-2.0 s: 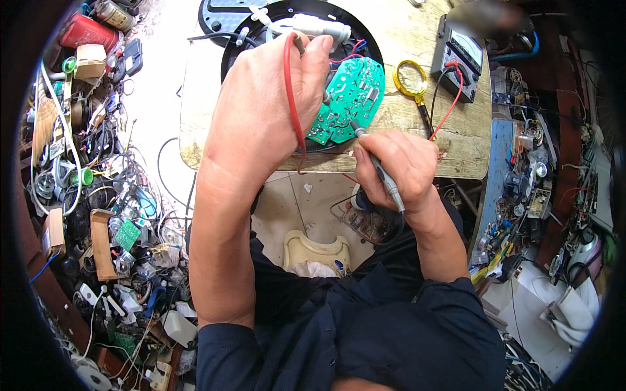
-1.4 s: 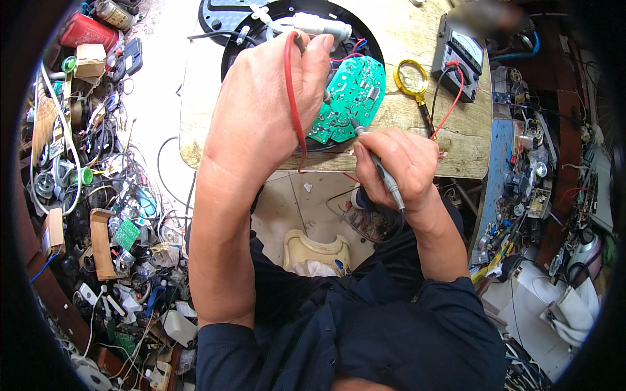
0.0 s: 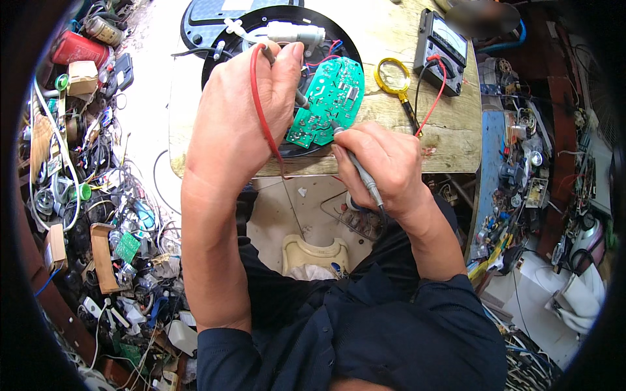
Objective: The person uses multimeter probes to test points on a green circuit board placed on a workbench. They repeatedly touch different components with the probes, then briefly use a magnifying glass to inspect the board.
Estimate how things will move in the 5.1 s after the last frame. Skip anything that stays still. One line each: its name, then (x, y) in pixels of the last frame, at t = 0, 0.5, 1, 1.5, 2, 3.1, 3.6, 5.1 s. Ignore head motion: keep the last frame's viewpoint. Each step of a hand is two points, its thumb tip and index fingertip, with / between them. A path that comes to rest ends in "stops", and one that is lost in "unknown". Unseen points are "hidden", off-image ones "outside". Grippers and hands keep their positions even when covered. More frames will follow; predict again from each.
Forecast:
grey multimeter probe with black lead: (358, 165) (356, 167) (354, 166) (354, 166) (355, 168) (365, 163) (361, 166) (377, 171)
left hand: (297, 53)/(285, 79) (311, 47)/(293, 78) (298, 59)/(292, 68) (300, 57)/(293, 69) (304, 50)/(289, 81) (308, 47)/(288, 79) (299, 55)/(291, 71) (309, 46)/(291, 79)
right hand: (340, 146)/(344, 141) (338, 147)/(344, 143) (335, 148)/(342, 144) (336, 149)/(344, 147) (335, 150)/(341, 144) (346, 146)/(350, 138) (341, 145)/(347, 142) (353, 154)/(356, 149)

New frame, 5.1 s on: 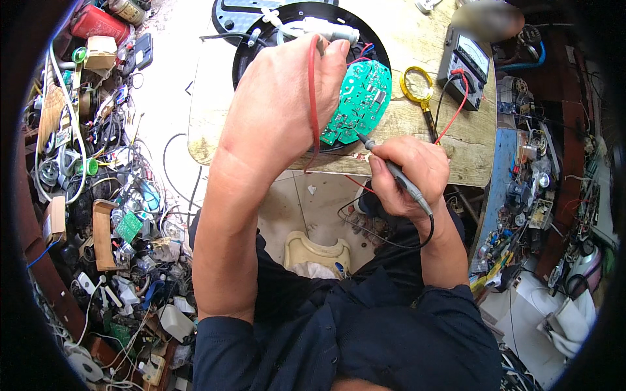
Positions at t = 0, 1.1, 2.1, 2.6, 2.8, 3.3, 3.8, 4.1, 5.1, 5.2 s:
grey multimeter probe with black lead: (397, 175) (394, 179) (391, 177) (396, 179) (399, 183) (403, 192) (426, 167) (412, 176) (399, 183) (398, 183)
left hand: (349, 46)/(325, 75) (343, 43)/(321, 71) (344, 41)/(320, 73) (344, 40)/(323, 75) (344, 43)/(319, 73) (336, 38)/(320, 59) (348, 36)/(316, 70) (349, 39)/(321, 67) (349, 41)/(324, 64) (352, 42)/(325, 62)
right hand: (375, 156)/(379, 151) (371, 161)/(376, 157) (368, 159)/(374, 155) (376, 161)/(378, 157) (379, 166)/(381, 163) (383, 174)/(381, 162) (402, 156)/(402, 144) (381, 163)/(387, 155) (368, 168)/(374, 160) (368, 167)/(374, 160)

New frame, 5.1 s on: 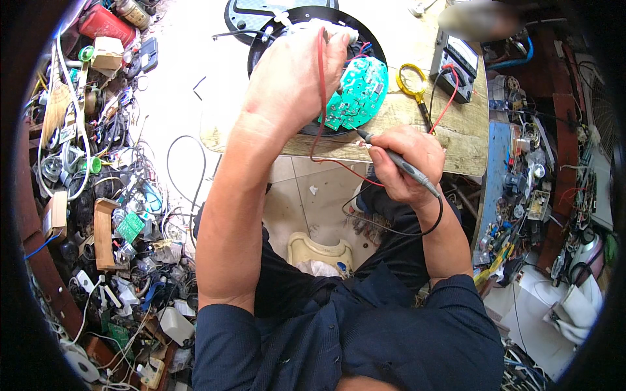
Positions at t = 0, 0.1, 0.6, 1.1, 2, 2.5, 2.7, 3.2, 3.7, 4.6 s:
grey multimeter probe with black lead: (399, 161) (398, 161) (398, 165) (399, 166) (398, 165) (402, 163) (399, 162) (399, 161) (398, 161) (413, 153)
right hand: (370, 149)/(375, 140) (370, 149)/(375, 141) (374, 151)/(378, 143) (375, 153)/(380, 144) (375, 154)/(379, 144) (374, 159)/(381, 139) (375, 158)/(379, 140) (380, 155)/(383, 144) (379, 154)/(381, 144) (384, 142)/(396, 130)

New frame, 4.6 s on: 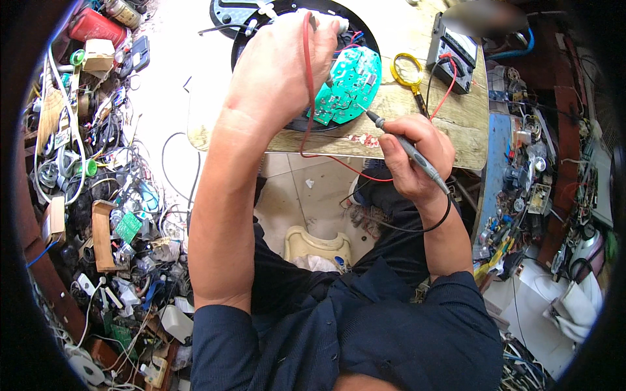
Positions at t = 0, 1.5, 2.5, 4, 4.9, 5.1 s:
grey multimeter probe with black lead: (408, 149) (401, 146) (397, 144) (392, 142) stops
right hand: (377, 137)/(390, 124) (377, 133)/(382, 122) (372, 133)/(379, 124) (369, 131)/(374, 122) stops

